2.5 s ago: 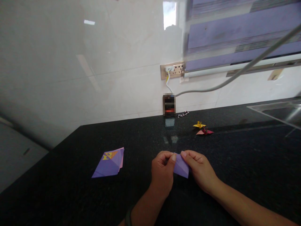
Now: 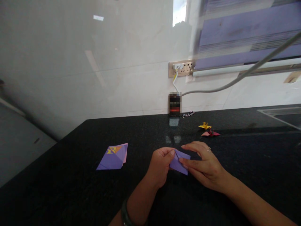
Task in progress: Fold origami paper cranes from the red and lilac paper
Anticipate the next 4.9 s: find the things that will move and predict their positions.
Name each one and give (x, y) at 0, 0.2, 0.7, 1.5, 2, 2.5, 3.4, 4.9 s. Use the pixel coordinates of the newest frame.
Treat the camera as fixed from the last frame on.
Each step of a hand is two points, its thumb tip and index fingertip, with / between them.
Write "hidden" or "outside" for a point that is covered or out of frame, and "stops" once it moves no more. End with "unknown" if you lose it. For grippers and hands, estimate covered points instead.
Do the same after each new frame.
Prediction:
small folded lilac origami paper: (179, 161) (179, 161) (178, 161) (178, 161) (179, 161) (179, 161) (181, 164) (176, 153)
left hand: (176, 151)/(181, 152) (176, 151)/(181, 152) (177, 151)/(178, 154) (172, 148)/(176, 157) (176, 151)/(178, 153) (176, 150)/(179, 157) (179, 152)/(179, 159) (177, 152)/(177, 158)
right hand: (190, 164)/(181, 162) (189, 164)/(181, 163) (187, 163)/(180, 157) (181, 161)/(184, 169) (183, 160)/(185, 168) (181, 161)/(183, 168) (182, 162)/(187, 169) (190, 159)/(181, 156)

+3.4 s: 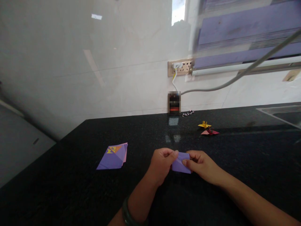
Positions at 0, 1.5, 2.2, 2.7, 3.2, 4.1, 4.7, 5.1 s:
small folded lilac origami paper: (181, 163) (176, 152) (178, 154) (178, 153) (180, 153) (180, 155) stops
left hand: (178, 150)/(179, 158) (176, 151)/(177, 157) (176, 153)/(176, 159) (177, 152)/(179, 158) (182, 154)/(184, 158) (182, 156)/(183, 160) stops
right hand: (181, 160)/(186, 168) (190, 158)/(181, 155) (187, 162)/(181, 161) (186, 158)/(182, 158) (186, 154)/(185, 156) (184, 156)/(184, 159) (184, 156)/(184, 160) (185, 156)/(185, 156)

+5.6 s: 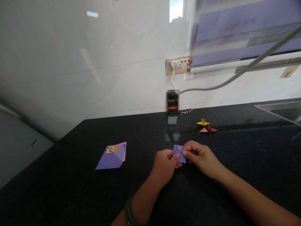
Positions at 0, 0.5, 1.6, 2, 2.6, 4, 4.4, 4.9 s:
small folded lilac origami paper: (179, 154) (178, 154) (179, 160) (179, 150) (178, 153) (180, 150) stops
left hand: (180, 154)/(183, 157) (184, 158)/(185, 159) (180, 163)/(179, 167) (178, 150)/(179, 150) (177, 150)/(179, 154) (180, 152)/(181, 156) (177, 149)/(178, 156) (177, 149)/(178, 153)
right hand: (184, 151)/(184, 156) (184, 153)/(183, 157) (182, 161)/(184, 167) (181, 153)/(180, 157) (178, 157)/(177, 160) (181, 153)/(181, 157) (183, 150)/(183, 161) (183, 151)/(184, 163)

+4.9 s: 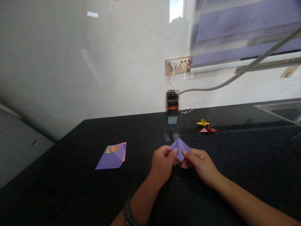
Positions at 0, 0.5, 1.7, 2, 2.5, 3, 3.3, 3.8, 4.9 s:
small folded lilac origami paper: (180, 149) (180, 150) (179, 153) (179, 152) (180, 150) (179, 155) (179, 157) (179, 160) (181, 163)
left hand: (177, 150)/(178, 154) (180, 156)/(177, 141) (178, 151)/(179, 149) (183, 160)/(184, 147) (180, 154)/(180, 142) (176, 150)/(179, 150) (176, 150)/(178, 152) (177, 150)/(179, 155) (182, 158)/(181, 156)
right hand: (182, 151)/(183, 163) (183, 153)/(183, 163) (181, 154)/(181, 165) (182, 153)/(183, 165) (183, 153)/(182, 163) (181, 156)/(183, 167) (180, 160)/(184, 170) (178, 160)/(181, 168) (178, 162)/(179, 169)

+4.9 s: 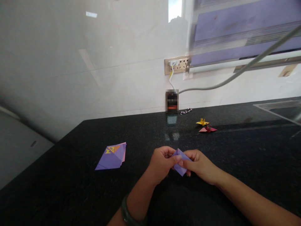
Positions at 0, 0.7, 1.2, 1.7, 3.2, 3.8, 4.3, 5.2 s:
small folded lilac origami paper: (180, 162) (179, 165) (182, 157) (181, 152) (185, 158) (185, 159) (180, 154) (176, 158)
left hand: (182, 157)/(180, 156) (174, 147)/(178, 162) (181, 156)/(177, 167) (180, 154)/(179, 161) (187, 163)/(186, 170) (189, 163)/(191, 166) (177, 150)/(182, 148) (173, 148)/(178, 150)
right hand: (178, 162)/(178, 169) (178, 166)/(181, 173) (180, 158)/(180, 164) (183, 148)/(181, 157) (184, 146)/(186, 156) (186, 153)/(183, 152) (183, 151)/(182, 149) (187, 160)/(175, 153)

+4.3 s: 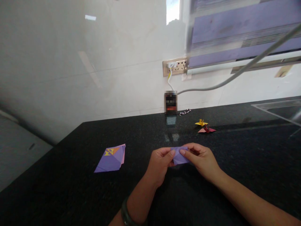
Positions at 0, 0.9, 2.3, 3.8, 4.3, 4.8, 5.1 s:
small folded lilac origami paper: (179, 156) (175, 159) (175, 159) (177, 160) (179, 158) (173, 151) (175, 151)
left hand: (175, 151)/(180, 149) (172, 150)/(177, 151) (175, 151)/(175, 155) (176, 151)/(177, 158) (176, 153)/(176, 156) (172, 148)/(175, 150) (172, 148)/(177, 151)
right hand: (182, 152)/(181, 150) (186, 162)/(174, 154) (178, 158)/(180, 163) (179, 156)/(183, 164) (181, 150)/(182, 156) (187, 154)/(178, 152) (185, 156)/(176, 155)

